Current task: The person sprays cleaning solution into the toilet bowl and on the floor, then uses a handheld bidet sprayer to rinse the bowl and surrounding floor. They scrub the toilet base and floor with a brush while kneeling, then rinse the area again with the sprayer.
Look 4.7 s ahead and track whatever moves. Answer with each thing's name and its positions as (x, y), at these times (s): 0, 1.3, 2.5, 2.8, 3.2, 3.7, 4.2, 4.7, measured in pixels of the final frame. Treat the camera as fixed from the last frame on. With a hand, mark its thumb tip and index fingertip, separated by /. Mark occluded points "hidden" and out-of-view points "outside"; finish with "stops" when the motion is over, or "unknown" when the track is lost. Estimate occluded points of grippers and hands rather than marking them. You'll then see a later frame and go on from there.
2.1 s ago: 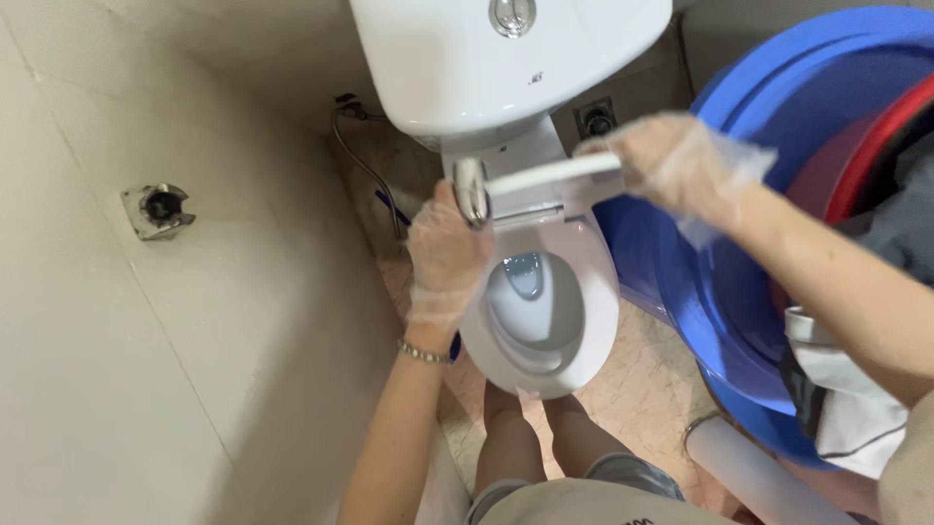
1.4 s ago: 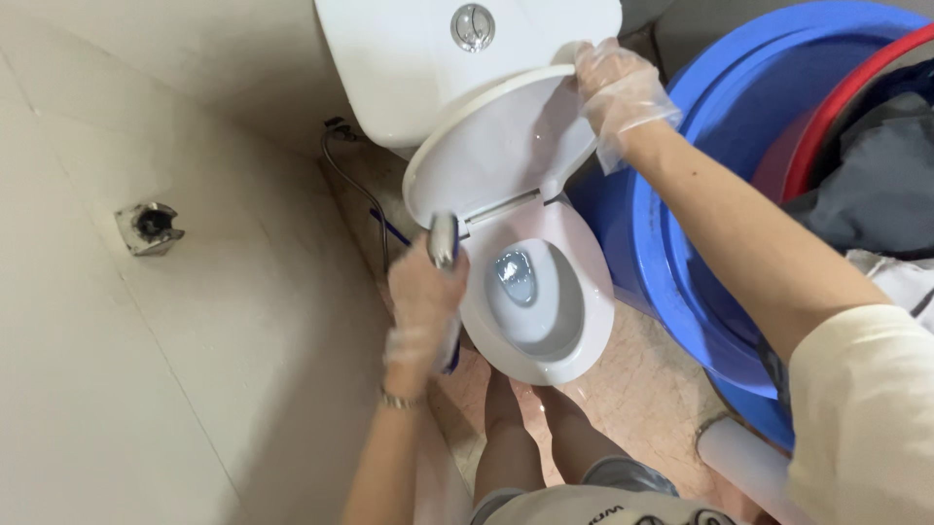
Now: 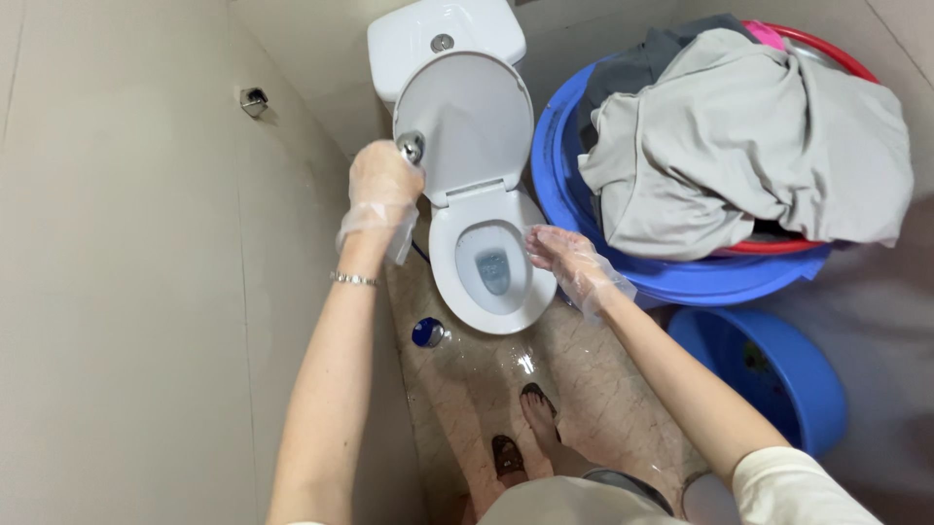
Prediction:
chrome bidet sprayer with hose: (412, 147) (434, 141) (391, 151) (404, 135) (409, 193) (427, 198) (454, 167) (468, 194)
left hand: (414, 170)/(407, 172) (427, 162)/(422, 162) (385, 172)/(380, 171) (399, 160)/(395, 158) (408, 211)/(403, 211) (426, 217)/(419, 214) (446, 188)/(444, 185) (456, 219)/(452, 216)
right hand: (542, 233)/(532, 231) (583, 188)/(548, 178) (579, 226)/(569, 217) (571, 211)/(558, 198) (585, 239)/(571, 225) (592, 255)/(579, 236) (595, 260)/(583, 244) (593, 262)/(580, 248)

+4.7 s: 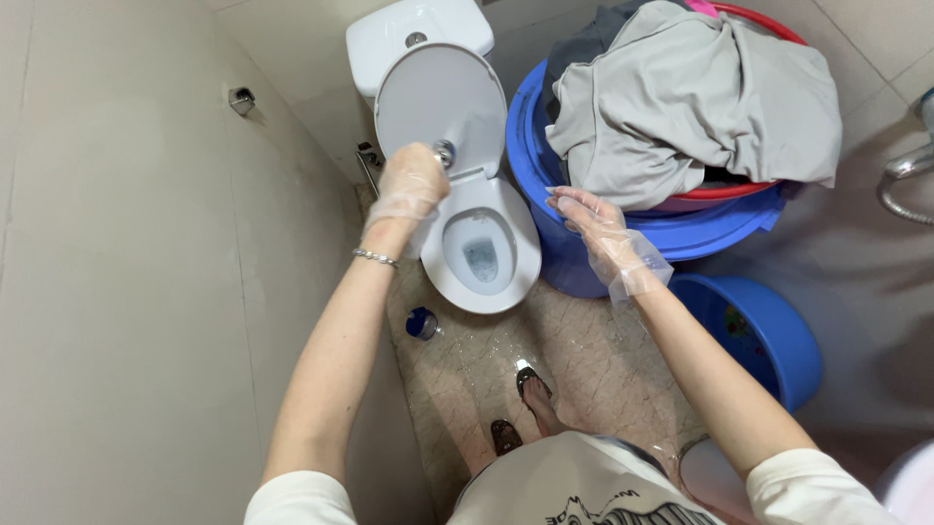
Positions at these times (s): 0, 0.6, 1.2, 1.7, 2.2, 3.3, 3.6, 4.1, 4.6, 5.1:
chrome bidet sprayer with hose: (442, 153) (403, 230) (499, 273) (477, 317) (469, 303) (424, 257) (495, 261) (416, 258) (420, 214) (407, 170)
left hand: (433, 177)/(430, 176) (404, 239)/(398, 242) (485, 290)/(486, 286) (470, 328)/(462, 336) (456, 318)/(455, 324) (424, 277)/(420, 280) (485, 283)/(481, 285) (411, 275)/(408, 275) (415, 233)/(413, 230) (404, 190)/(400, 189)
right hand: (561, 201)/(551, 193) (555, 226)/(549, 217) (582, 269)/(577, 261) (581, 270)/(577, 261) (582, 272)/(578, 262) (572, 268)/(566, 256) (570, 268)/(563, 257) (569, 269)/(564, 258) (567, 267)/(562, 255) (561, 262)/(553, 248)

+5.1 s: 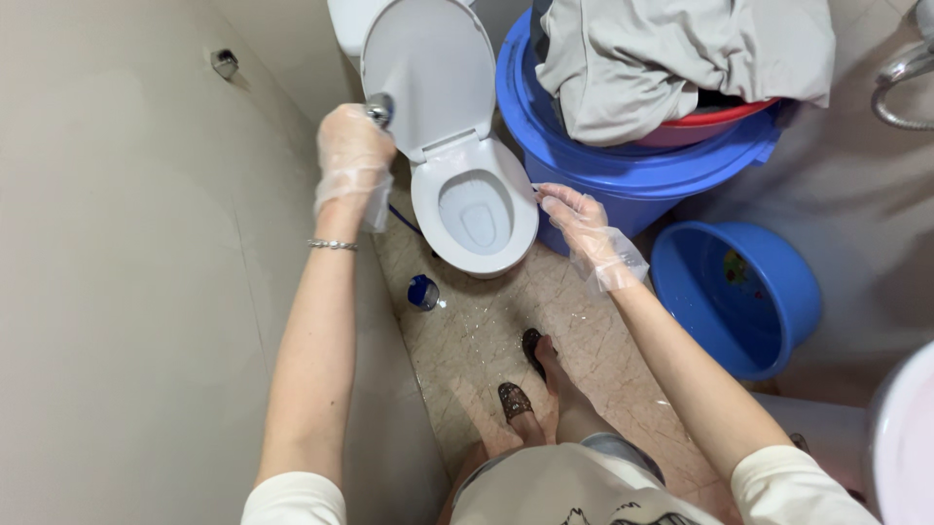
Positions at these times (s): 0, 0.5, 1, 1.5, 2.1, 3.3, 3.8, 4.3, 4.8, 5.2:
chrome bidet sprayer with hose: (379, 109) (349, 108) (414, 130) (419, 207) (463, 280) (432, 204) (453, 205) (452, 285) (482, 315) (493, 328)
left hand: (377, 130)/(374, 131) (350, 126)/(347, 128) (408, 159)/(401, 156) (412, 225)/(409, 223) (449, 291)/(445, 297) (421, 221)/(416, 224) (439, 220)/(435, 220) (442, 291)/(436, 300) (471, 317)/(470, 321) (485, 337)/(482, 340)
right hand: (545, 201)/(538, 189) (552, 197)/(545, 185) (550, 199)/(545, 187) (575, 199)/(571, 186) (572, 205)/(567, 194) (574, 212)/(568, 200) (574, 210)/(569, 198) (596, 227)/(591, 216) (579, 278)/(577, 267) (535, 320)/(532, 311)

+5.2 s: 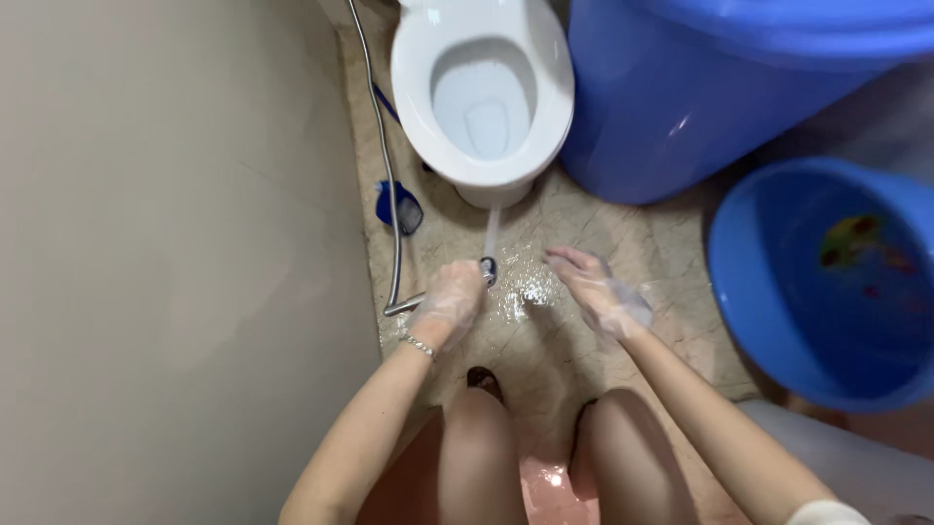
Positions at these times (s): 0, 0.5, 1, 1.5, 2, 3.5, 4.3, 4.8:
chrome bidet sprayer with hose: (486, 271) (514, 268) (534, 266) (567, 259) (558, 252) (552, 226) (615, 274) (569, 294)
blue toilet cleaner bottle: (397, 207) (397, 207) (397, 207) (381, 222) (399, 216) (463, 295) (578, 219) (529, 270)
left hand: (472, 283)/(468, 288) (522, 285)/(519, 291) (527, 257)/(534, 263) (403, 244)/(354, 214) (398, 213)/(393, 203) (462, 268)/(477, 272) (557, 199)/(572, 201) (521, 248)/(534, 250)
right hand: (552, 263)/(549, 251) (521, 277)/(507, 274) (516, 278)/(519, 263) (547, 270)/(552, 268) (541, 264)/(543, 261) (531, 233)/(540, 229) (594, 276)/(599, 276) (547, 300)/(547, 300)

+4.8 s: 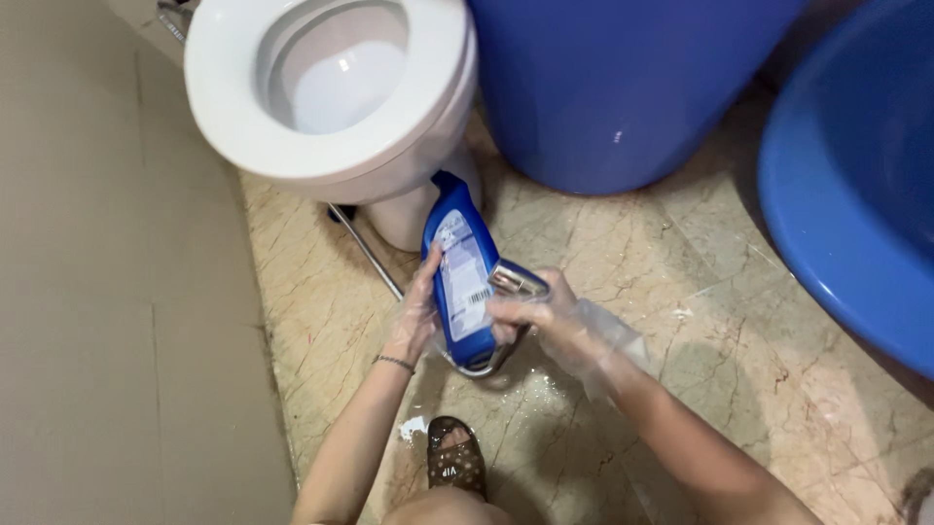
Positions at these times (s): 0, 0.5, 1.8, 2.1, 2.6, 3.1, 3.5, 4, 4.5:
chrome bidet sprayer with hose: (518, 281) (470, 271) (508, 245) (476, 220) (425, 236) (419, 238) (409, 212) (435, 211) (410, 201)
blue toilet cleaner bottle: (461, 274) (272, 276) (202, 291) stops
blue toilet brush: (340, 213) (340, 213) (248, 171) (172, 192) (248, 362) (282, 359) (231, 318) (243, 272) (292, 281)
left hand: (439, 243)/(467, 245) (279, 280)/(258, 273) (324, 201)/(325, 192) (270, 205)/(256, 186) (322, 303)/(320, 308) (383, 365)/(367, 358) (334, 282)/(336, 264) (349, 267)/(340, 250) (366, 280)/(360, 272)
right hand: (479, 305)/(484, 306) (448, 289)/(451, 281) (496, 269)/(494, 263) (460, 246)/(466, 244) (406, 259)/(420, 256) (400, 266)/(410, 259) (396, 245)/(395, 231) (420, 243)/(423, 230) (395, 234)/(407, 224)

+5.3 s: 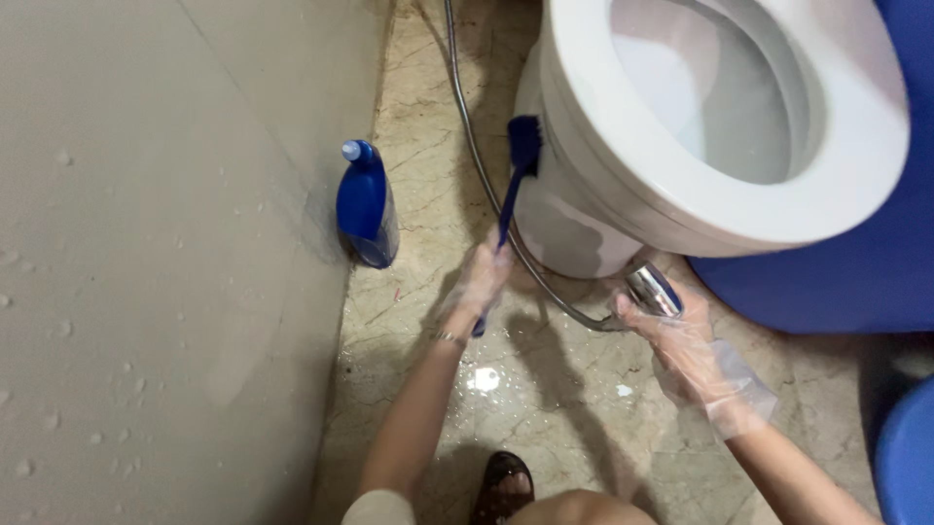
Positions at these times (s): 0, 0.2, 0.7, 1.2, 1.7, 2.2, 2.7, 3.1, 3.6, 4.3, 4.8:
chrome bidet sprayer with hose: (654, 290) (646, 285) (668, 289) (675, 314) (668, 340) (722, 403) (591, 516) (653, 457) (634, 475) (633, 459) (672, 438)
blue toilet brush: (505, 219) (539, 169) (526, 149) (524, 74) (513, 179) (484, 284) (508, 312) (501, 291) (450, 266) (508, 313) (567, 282)
left hand: (501, 252)/(501, 229) (530, 200)/(523, 180) (503, 174)/(493, 155) (523, 107)/(522, 106) (498, 229)/(496, 201) (476, 325)/(468, 284) (414, 348)/(468, 312) (401, 318)/(451, 290) (340, 275)/(417, 255) (390, 357)/(469, 304) (518, 297)/(526, 272)
right hand: (611, 302)/(624, 298) (607, 296)/(622, 296) (630, 304)/(635, 294) (645, 330)/(650, 314) (634, 355)/(638, 340) (679, 419)/(683, 405) outside/(556, 511) (621, 457)/(625, 452) (598, 476)/(602, 469) (600, 468)/(607, 464) (655, 438)/(655, 406)

